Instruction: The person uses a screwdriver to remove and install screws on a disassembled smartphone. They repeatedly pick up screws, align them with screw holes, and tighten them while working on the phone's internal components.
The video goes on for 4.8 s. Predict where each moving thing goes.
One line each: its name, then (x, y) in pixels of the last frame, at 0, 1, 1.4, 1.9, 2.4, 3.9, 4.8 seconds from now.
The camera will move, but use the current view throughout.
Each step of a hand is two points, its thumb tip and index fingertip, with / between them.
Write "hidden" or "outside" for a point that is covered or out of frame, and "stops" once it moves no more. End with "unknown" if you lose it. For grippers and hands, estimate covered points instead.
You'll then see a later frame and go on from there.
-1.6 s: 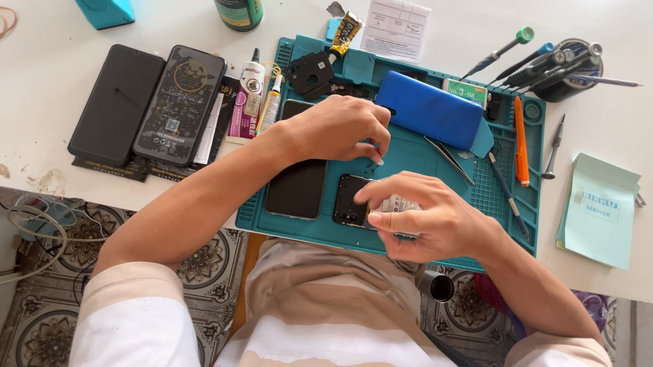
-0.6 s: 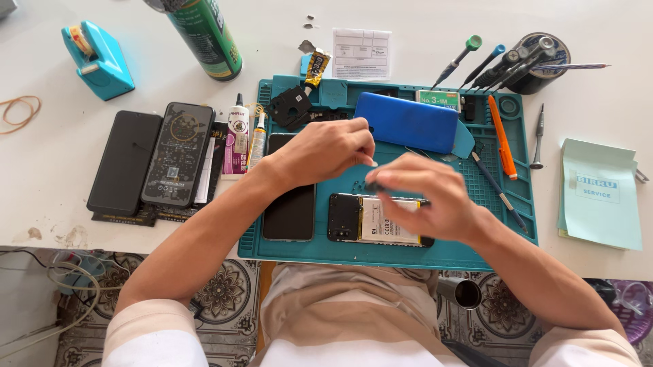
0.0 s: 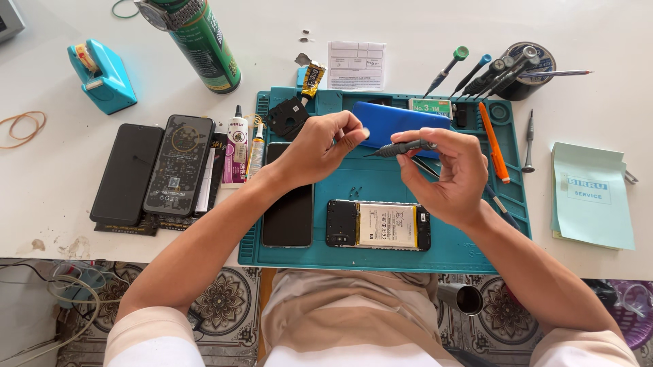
grey precision screwdriver: (402, 148) (405, 141) (405, 142) (403, 139) (403, 138) (401, 152) (347, 215)
left hand: (365, 135)/(355, 140) (364, 128)/(359, 148) (363, 129)/(359, 149) (362, 127)/(358, 148) (364, 129)/(359, 148) (372, 187)/(369, 190) (376, 170)/(359, 163)
right hand: (403, 159)/(426, 131) (405, 155)/(436, 137) (405, 154)/(435, 138) (404, 154)/(434, 138) (403, 152)/(435, 139) (390, 169)/(429, 128) (350, 231)/(349, 206)

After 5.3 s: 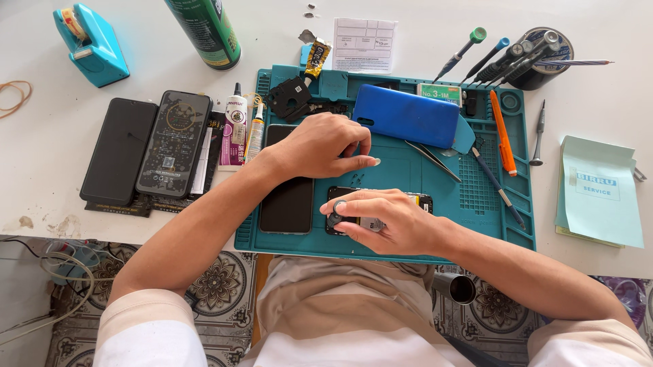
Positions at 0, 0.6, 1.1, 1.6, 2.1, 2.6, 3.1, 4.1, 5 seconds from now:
grey precision screwdriver: (337, 213) (332, 224) (332, 220) (327, 239) (326, 236) (418, 116) (427, 100) (416, 110) (417, 109)
left hand: (375, 164)/(357, 155) (375, 143)/(354, 151) (373, 143)/(356, 147) (361, 150)/(357, 144) (366, 177)/(364, 167) (376, 160)/(367, 151) (370, 132)/(361, 128) (367, 114)/(361, 131) (370, 115)/(364, 132)
right hand: (341, 229)/(335, 205) (342, 240)/(328, 228) (336, 240)/(324, 225) (343, 254)/(318, 254) (340, 247)/(320, 243) (410, 127)/(447, 97) (423, 109)/(463, 84) (416, 120)/(458, 113) (416, 119)/(458, 112)

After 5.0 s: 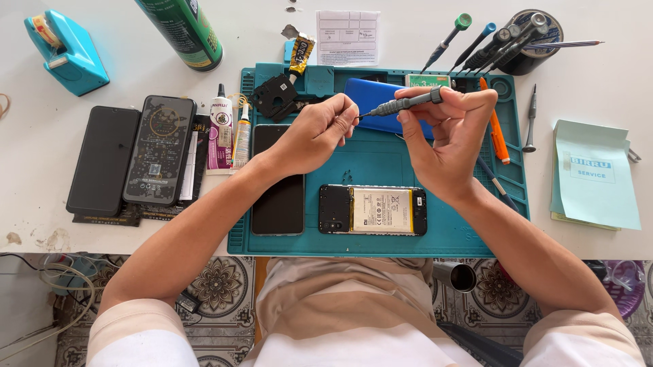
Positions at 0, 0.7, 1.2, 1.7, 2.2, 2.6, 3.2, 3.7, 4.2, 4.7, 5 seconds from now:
grey precision screwdriver: (402, 104) (357, 182) (356, 182) (356, 188) (355, 191) (355, 193) (354, 195) (354, 198) (356, 200) (358, 189) (381, 152)
left hand: (356, 112)/(351, 129) (352, 114)/(365, 131) (354, 115)/(366, 133) (353, 120)/(366, 138) (354, 122)/(365, 141) (354, 123)/(365, 142) (359, 124)/(365, 141) (344, 174)/(352, 165) (342, 179)/(345, 174) (352, 168)/(347, 159) (356, 162)/(345, 151)
right hand: (402, 115)/(444, 106) (361, 193)/(359, 167) (359, 194)/(356, 171) (361, 197)/(358, 180) (361, 198)/(358, 181) (362, 199)/(358, 181) (361, 209)/(356, 188) (356, 217)/(354, 196) (355, 213)/(355, 192) (359, 199)/(356, 177) (374, 161)/(391, 132)

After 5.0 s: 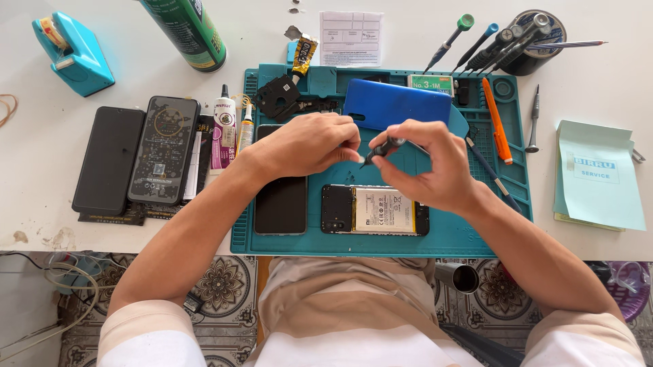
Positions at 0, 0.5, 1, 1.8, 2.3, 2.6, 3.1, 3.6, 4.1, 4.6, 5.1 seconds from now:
grey precision screwdriver: (383, 150) (407, 119) (400, 120) (399, 120) (403, 120) (407, 119) (404, 118) (356, 183) (352, 195) (352, 197) (351, 207)
left hand: (358, 161)/(347, 150) (359, 127)/(349, 124) (357, 108)/(344, 127) (356, 105)/(344, 125) (358, 110)/(350, 127) (363, 119)/(350, 136) (375, 141)/(358, 156) (362, 128)/(353, 136) (366, 136)/(350, 140) stops
right hand: (376, 159)/(393, 130) (399, 129)/(435, 100) (397, 129)/(418, 107) (397, 126)/(412, 107) (397, 125)/(417, 104) (398, 128)/(434, 106) (392, 138)/(433, 99) (357, 196)/(363, 170) (354, 212)/(349, 183) (355, 214)/(347, 185) (359, 215)/(347, 200)

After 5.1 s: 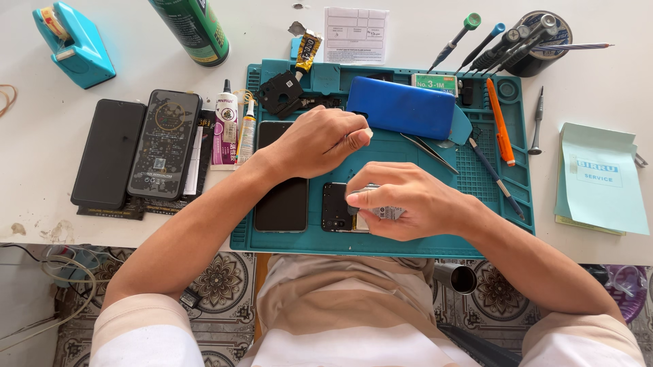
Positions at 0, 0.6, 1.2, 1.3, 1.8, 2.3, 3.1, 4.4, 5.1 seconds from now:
grey precision screwdriver: (353, 207) (353, 207) (356, 206) (355, 205) (358, 197) (394, 122) (413, 106) (426, 105) (495, 155)
left hand: (370, 136)/(351, 142) (371, 135)/(351, 140) (372, 136)/(353, 140) (372, 135)/(353, 140) (369, 143)/(359, 139) (353, 170)/(357, 165) (370, 132)/(358, 123) (372, 110)/(367, 127) (381, 144)/(373, 138)
right hand: (361, 215)/(350, 200) (360, 215)/(348, 202) (359, 219)/(353, 201) (361, 214)/(349, 198) (364, 205)/(362, 183) (391, 131)/(407, 99) (408, 114)/(438, 88) (420, 116)/(464, 100) (492, 170)/(549, 152)

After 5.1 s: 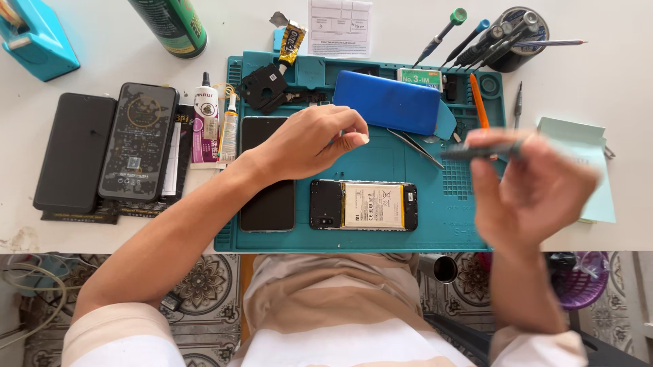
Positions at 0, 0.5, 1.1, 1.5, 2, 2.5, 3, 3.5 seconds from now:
grey precision screwdriver: (480, 152) (457, 175) (447, 178) stops
right hand: (476, 167)/(531, 149) (456, 180)/(492, 164) (441, 184)/(467, 169) (435, 183)/(465, 164) (438, 179)/(469, 161) (439, 182)/(470, 167) (450, 180)/(476, 169) (445, 182)/(477, 173)

